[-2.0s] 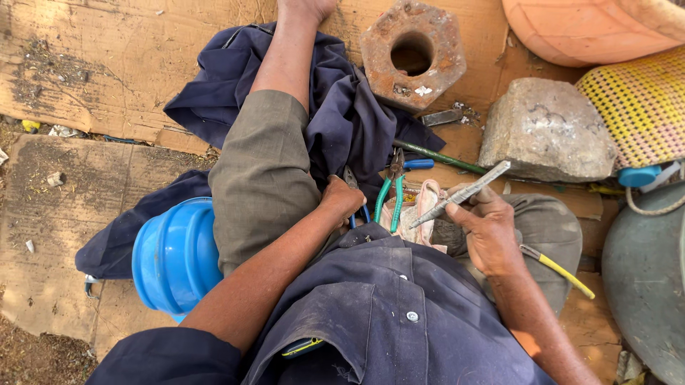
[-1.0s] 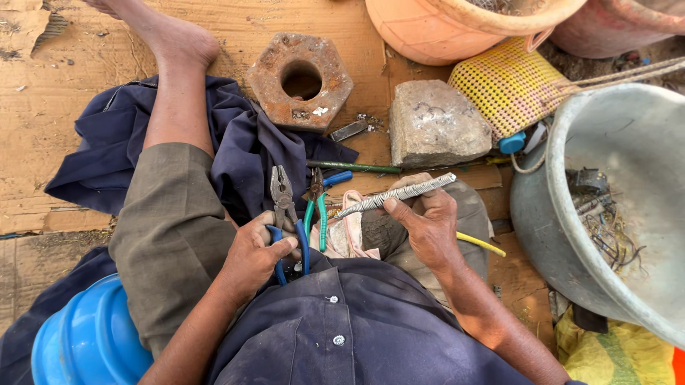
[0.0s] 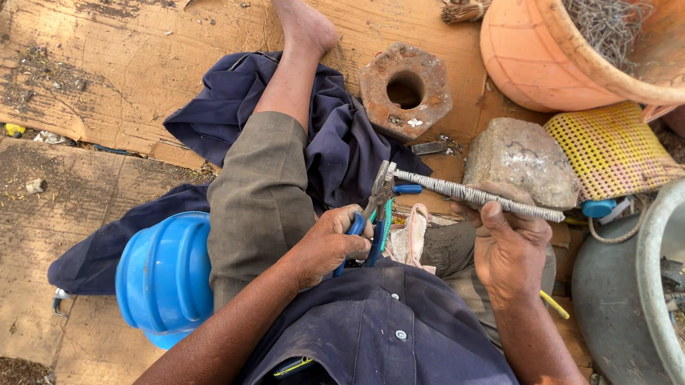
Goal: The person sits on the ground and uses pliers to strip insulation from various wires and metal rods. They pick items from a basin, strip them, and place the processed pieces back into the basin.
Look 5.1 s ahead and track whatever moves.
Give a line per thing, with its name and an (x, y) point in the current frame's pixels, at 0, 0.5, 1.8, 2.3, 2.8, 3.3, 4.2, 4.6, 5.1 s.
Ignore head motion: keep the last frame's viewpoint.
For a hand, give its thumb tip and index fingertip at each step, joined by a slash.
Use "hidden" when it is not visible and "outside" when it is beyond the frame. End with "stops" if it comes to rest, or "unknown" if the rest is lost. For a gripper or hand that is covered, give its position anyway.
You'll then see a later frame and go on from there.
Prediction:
wire-wrapped metal rod: (476, 196) (445, 194) (397, 175) (375, 164) (362, 161) (349, 170) (349, 184) (348, 188) (348, 191)
blue-handled pliers: (376, 205) (377, 209) (372, 203) (356, 195) (337, 187) (324, 195) (322, 208) (321, 212) (322, 216)
green-handled pliers: (385, 214) (385, 214) (385, 214) (391, 211) (430, 204) (467, 241) (458, 253) stops
left hand: (368, 247)/(370, 237) (370, 250)/(373, 240) (384, 237)/(382, 225) (374, 230)/(367, 213) (349, 234)/(348, 211) (334, 239)/(333, 215) (327, 251)/(330, 226) (324, 255)/(324, 233) (324, 259)/(326, 236)
right hand: (490, 206)/(488, 191) (457, 205)/(453, 189) (407, 199)/(406, 184) (381, 223)/(387, 225) (433, 242)/(415, 225) (468, 286)/(467, 248) (465, 300)/(461, 253) stops

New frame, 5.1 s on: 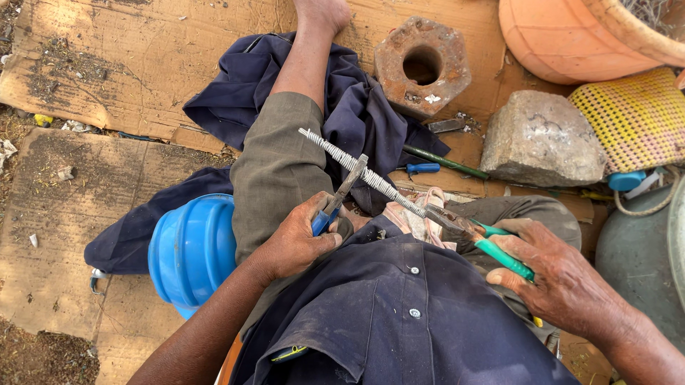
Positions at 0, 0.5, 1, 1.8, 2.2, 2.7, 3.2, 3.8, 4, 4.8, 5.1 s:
left hand: (341, 241)/(342, 219) (338, 242)/(341, 218) (338, 242)/(339, 221) (335, 244)/(337, 223) (338, 248)/(335, 231) (337, 243)/(339, 221) (339, 244)/(341, 220) stops
right hand: (487, 280)/(482, 235) (485, 280)/(481, 235) (479, 284)/(480, 242) (478, 283)/(476, 240) (477, 253)/(476, 221) (486, 284)/(488, 258) (478, 280)/(489, 265) (476, 282)/(468, 244) (475, 285)/(466, 245) (481, 280)/(476, 251) (479, 282)/(470, 247)

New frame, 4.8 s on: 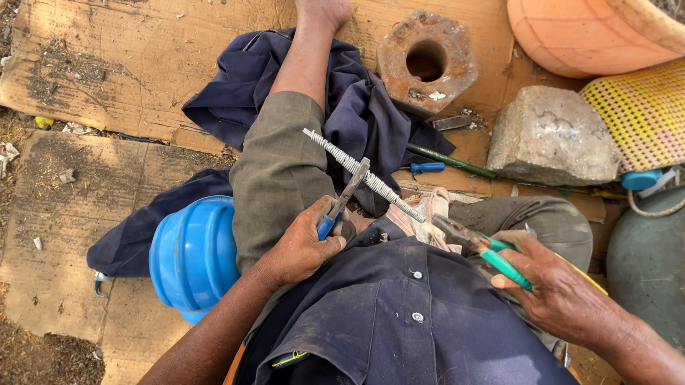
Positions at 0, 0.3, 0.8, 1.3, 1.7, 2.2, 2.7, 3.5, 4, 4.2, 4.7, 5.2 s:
wire-wrapped metal rod: (364, 175) (368, 178) (368, 178) (372, 185) (370, 177) (390, 139) (355, 140) (387, 160) (378, 160) (375, 159) (385, 166) (381, 155)
blue-handled pliers: (340, 203) (344, 206) (344, 206) (347, 211) (343, 203) (371, 174) (341, 178) (369, 192) (380, 195) stops
green-handled pliers: (482, 246) (479, 246) (477, 245) (476, 254) (476, 255) (479, 244) (493, 196) (467, 158) (468, 153) (464, 155) (480, 151) (468, 148)
left hand: (344, 244)/(345, 222) (349, 245)/(349, 222) (347, 245)/(348, 221) (345, 251)/(349, 224) (341, 247)/(347, 223) (369, 202)/(372, 183) (358, 220)/(361, 198) (372, 240)/(376, 204) (381, 251)/(386, 227) (384, 251)/(386, 215) (382, 249)/(386, 230) (384, 246)/(387, 220)
right hand: (487, 282)/(481, 252) (484, 285)/(475, 248) (488, 287)/(473, 247) (491, 288)/(473, 254) (483, 288)/(482, 276) (503, 283)/(489, 293) (471, 234)/(469, 211) (438, 194)/(432, 186) (436, 186)/(431, 184) (434, 186)/(432, 182) (447, 177)/(441, 178) (436, 174)/(431, 175)

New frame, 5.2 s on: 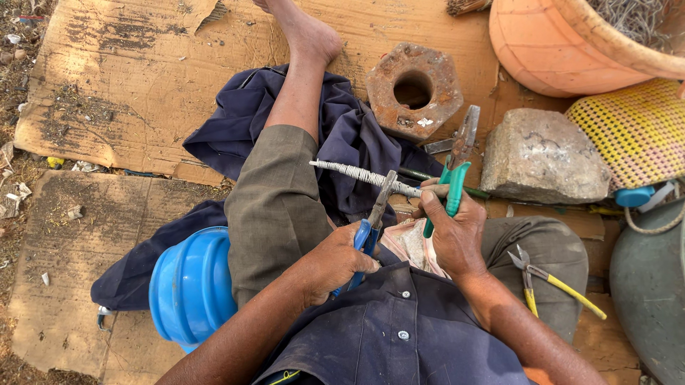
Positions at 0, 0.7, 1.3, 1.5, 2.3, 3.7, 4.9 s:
wire-wrapped metal rod: (372, 178) (371, 184) (372, 183) (370, 184) (358, 181) (365, 180) (387, 180)
green-handled pliers: (455, 168) (484, 234) (480, 234) (477, 234) (461, 228) (469, 232) (498, 252)
right hand: (426, 194)/(422, 195) (474, 264)/(478, 243) (492, 271)/(492, 237) (494, 272)/(493, 240) (479, 266)/(476, 234) (474, 273)/(478, 234) (495, 296)/(505, 265)

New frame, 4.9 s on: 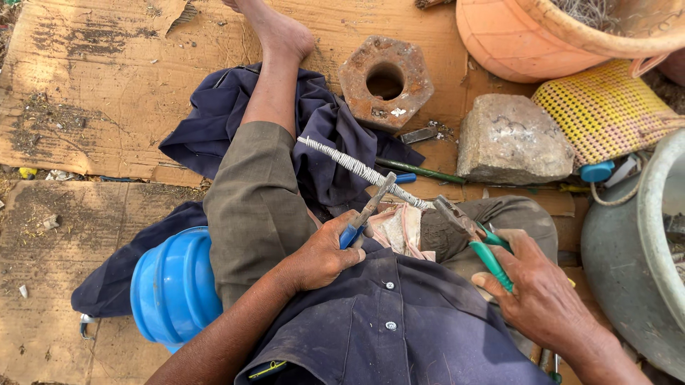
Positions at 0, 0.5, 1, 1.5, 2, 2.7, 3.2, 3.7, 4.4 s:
wire-wrapped metal rod: (366, 172) (364, 172) (359, 172) (350, 158) (336, 196) (327, 153) (315, 190) (309, 148) (299, 145)
blue-handled pliers: (364, 213) (363, 215) (358, 215) (358, 207) (321, 236) (348, 195) (306, 233) (332, 188) (320, 184)
green-handled pliers: (476, 236) (476, 235) (471, 226) (457, 247) (471, 251) (436, 235) (465, 222) (420, 226) (416, 230)
curly piece of wire: hidden hidden hidden hidden hidden (399, 179) (390, 209) (379, 169) (373, 173)
left hand: (363, 256)/(371, 238) (362, 258)/(368, 243) (356, 260)/(361, 243) (353, 238)/(357, 221) (304, 269)/(318, 247) (347, 228)/(341, 204) (297, 281)/(311, 259) (350, 221)/(345, 206) (336, 224)/(332, 207)
right hand: (475, 279)/(484, 248) (479, 270)/(483, 234) (479, 264)/(477, 237) (468, 288)/(471, 298) (507, 288)/(510, 290) (434, 273)/(440, 284) (495, 262)/(493, 252) (426, 273)/(425, 274) (430, 275)/(422, 269)

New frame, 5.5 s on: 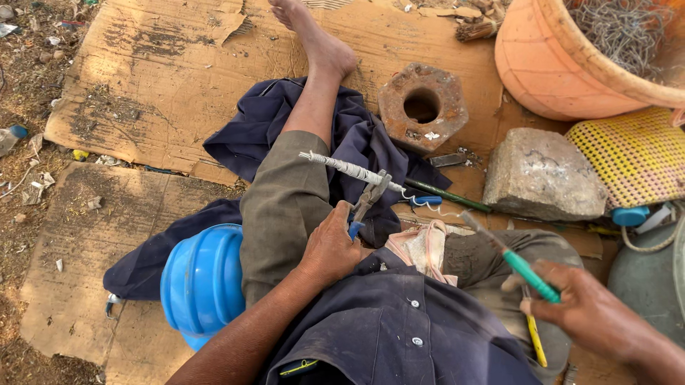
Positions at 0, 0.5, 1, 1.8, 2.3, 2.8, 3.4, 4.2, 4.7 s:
wire-wrapped metal rod: (353, 170) (319, 155) (343, 177) (354, 181) (361, 182) (361, 182) (344, 175) (356, 178) (368, 178)
blue-handled pliers: (362, 210) (340, 193) (363, 207) (376, 209) (384, 213) (386, 213) (362, 206) (368, 215) (377, 217)
green-handled pliers: (507, 253) (458, 228) (434, 214) (432, 206) (432, 203) (434, 204) (435, 209) (431, 221) (431, 221)
curly piece of wire: (430, 205) (399, 154) (410, 156) (419, 156) (436, 166) (437, 165) (450, 177) (453, 176) hidden
left hand: (361, 239)/(349, 215) (349, 225)/(337, 215) (379, 237)/(372, 230) (391, 241)/(385, 235) (397, 246)/(394, 242) (398, 246)/(392, 241) (380, 233)/(372, 226) (378, 251)/(376, 236) (387, 252)/(389, 234)
right hand: (514, 307)/(510, 290) (459, 266)/(467, 245) (430, 247)/(436, 217) (428, 237)/(437, 209) (434, 234)/(441, 206) (439, 228)/(447, 221) (429, 239)/(447, 233) (458, 195)/(456, 195) outside

